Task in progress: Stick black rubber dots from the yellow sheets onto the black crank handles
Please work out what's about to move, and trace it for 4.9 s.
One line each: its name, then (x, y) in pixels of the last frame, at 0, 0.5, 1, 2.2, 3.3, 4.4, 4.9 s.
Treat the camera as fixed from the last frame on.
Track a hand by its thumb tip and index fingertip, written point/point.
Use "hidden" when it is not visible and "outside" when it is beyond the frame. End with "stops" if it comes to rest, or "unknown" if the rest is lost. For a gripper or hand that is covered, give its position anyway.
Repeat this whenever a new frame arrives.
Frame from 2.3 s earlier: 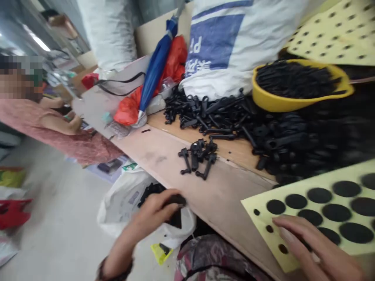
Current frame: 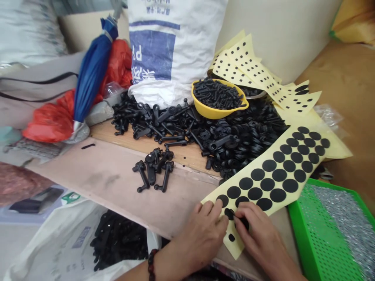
black crank handle: (166, 176) (166, 176) (180, 184) (222, 213) (220, 214) (208, 240) hidden
black rubber dot: (230, 214) hidden hidden (232, 215) (231, 217) (216, 246) hidden
left hand: (223, 227)/(224, 221) (189, 195)/(191, 190) (180, 192)/(183, 178) (223, 226)/(234, 218) (227, 221)/(232, 213) (215, 239)/(218, 236) (180, 237)/(188, 230)

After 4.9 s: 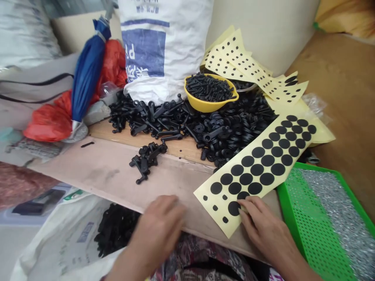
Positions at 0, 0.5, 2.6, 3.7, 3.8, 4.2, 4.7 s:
yellow sheet of large black dots: (262, 162) (265, 165) (273, 158) stops
black crank handle: hidden hidden (179, 156) (230, 197) (229, 198) (229, 199) (227, 200)
black rubber dot: (234, 208) (229, 213) (235, 207) (239, 198) (238, 199) (238, 199) (235, 200)
left hand: (176, 219)/(184, 213) (224, 224)/(225, 220) (177, 164)/(185, 149) (230, 200)/(235, 191) (230, 200)/(236, 191) (227, 201)/(235, 192) (224, 205)/(233, 192)
right hand: (243, 209)/(238, 203) (237, 214)/(233, 214) (246, 208)/(244, 215) (247, 197)/(248, 207) (246, 197)/(247, 207) stops

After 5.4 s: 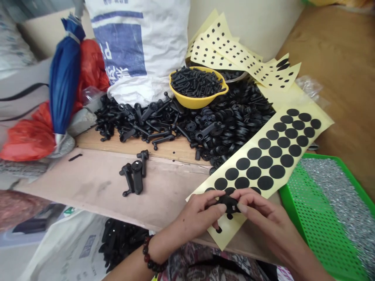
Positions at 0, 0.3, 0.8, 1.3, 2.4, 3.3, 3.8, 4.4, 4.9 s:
yellow sheet of large black dots: (268, 158) (268, 158) (268, 158) (268, 158) (255, 162) (251, 164) (259, 159) stops
black crank handle: (137, 176) (137, 176) (137, 176) (137, 176) (137, 176) (137, 176) (136, 182) (187, 191) (206, 196)
black rubber dot: (210, 190) (210, 190) (210, 190) (210, 190) (206, 202) (203, 208) (213, 208) (226, 208) (227, 204)
left hand: (226, 208)/(228, 195) (229, 207)/(227, 197) (227, 205)/(227, 201) (231, 207)/(225, 198) (209, 215)/(210, 208) (208, 217)/(208, 212) (140, 189)/(133, 176) (179, 202)/(186, 181) (205, 202)/(211, 189)
right hand: (238, 204)/(240, 213) (236, 204)/(239, 214) (245, 201)/(234, 206) (244, 201)/(232, 193) (215, 199)/(212, 199) (214, 209)/(214, 216) unknown

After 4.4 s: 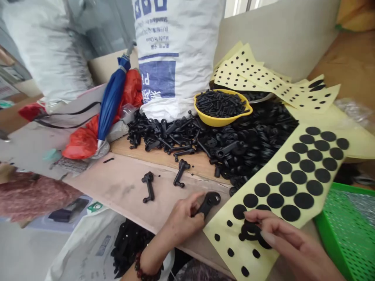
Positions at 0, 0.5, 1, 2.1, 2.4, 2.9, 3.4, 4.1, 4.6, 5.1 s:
black crank handle: (207, 205) (228, 215) (238, 223) (238, 223) (238, 223) (238, 224) (237, 225) (239, 224) (238, 225) (241, 234)
black rubber dot: (251, 231) (252, 226) (248, 225) (246, 224) (246, 224) (248, 224) (247, 225) (246, 224) (244, 227) (246, 233)
left hand: (198, 215)/(206, 195) (227, 220)/(233, 207) (239, 226)/(252, 226) (244, 222)/(254, 229) (243, 224)/(255, 228) (240, 222)/(252, 224) (241, 222)/(255, 229) (245, 228)/(251, 222) (250, 226)/(245, 223) (255, 235)/(246, 229)
right hand: (262, 231)/(264, 243) (263, 226)/(267, 239) (257, 225)/(263, 237) (255, 224)/(260, 235) (255, 224)/(260, 235) (256, 224)/(262, 237) (255, 224)/(261, 237) (254, 223)/(259, 236) (255, 229)/(257, 240) (256, 231)/(244, 219)

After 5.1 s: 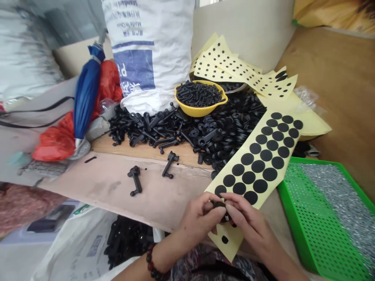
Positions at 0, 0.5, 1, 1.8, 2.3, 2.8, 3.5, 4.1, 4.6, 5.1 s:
yellow sheet of large black dots: (258, 162) (257, 167) (250, 188) (262, 173) (261, 170) (260, 172) (261, 176) stops
black crank handle: (217, 211) (130, 227) hidden hidden hidden hidden hidden hidden hidden hidden
black crank handle: (169, 165) (169, 165) (169, 165) (169, 165) (169, 165) (169, 165) (180, 167) (212, 192) (218, 197) (218, 201)
black rubber dot: (220, 190) (220, 190) (220, 190) (219, 198) (218, 198) (218, 201) (233, 203) (231, 200) (227, 200) (226, 202)
left hand: (227, 208)/(222, 206) (142, 228)/(146, 221) (212, 226)/(214, 223) (215, 215)/(216, 201) (215, 215)/(215, 202) (214, 215)/(215, 206) (175, 172)/(182, 160) (206, 199)/(216, 186) (211, 208)/(226, 196) (216, 201)/(229, 200)

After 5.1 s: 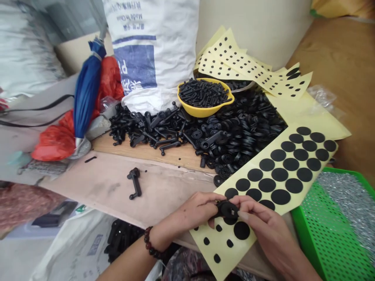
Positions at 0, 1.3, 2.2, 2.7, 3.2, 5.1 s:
yellow sheet of large black dots: (268, 183) (268, 183) (268, 183) (264, 189) (256, 203) (258, 202)
black crank handle: (220, 209) (217, 210) (222, 231) (125, 241) hidden hidden
black rubber dot: (229, 211) (224, 211) (227, 219) hidden hidden hidden
left hand: (219, 211)/(233, 210) (228, 213)/(231, 208) (235, 227)/(233, 215) (133, 244)/(136, 226) (236, 254)/(229, 241) (164, 192)/(164, 182)
right hand: (237, 211)/(242, 220) (232, 214)/(238, 223) (233, 219)/(221, 215) (236, 230)/(229, 220) (239, 231)/(237, 226) unknown

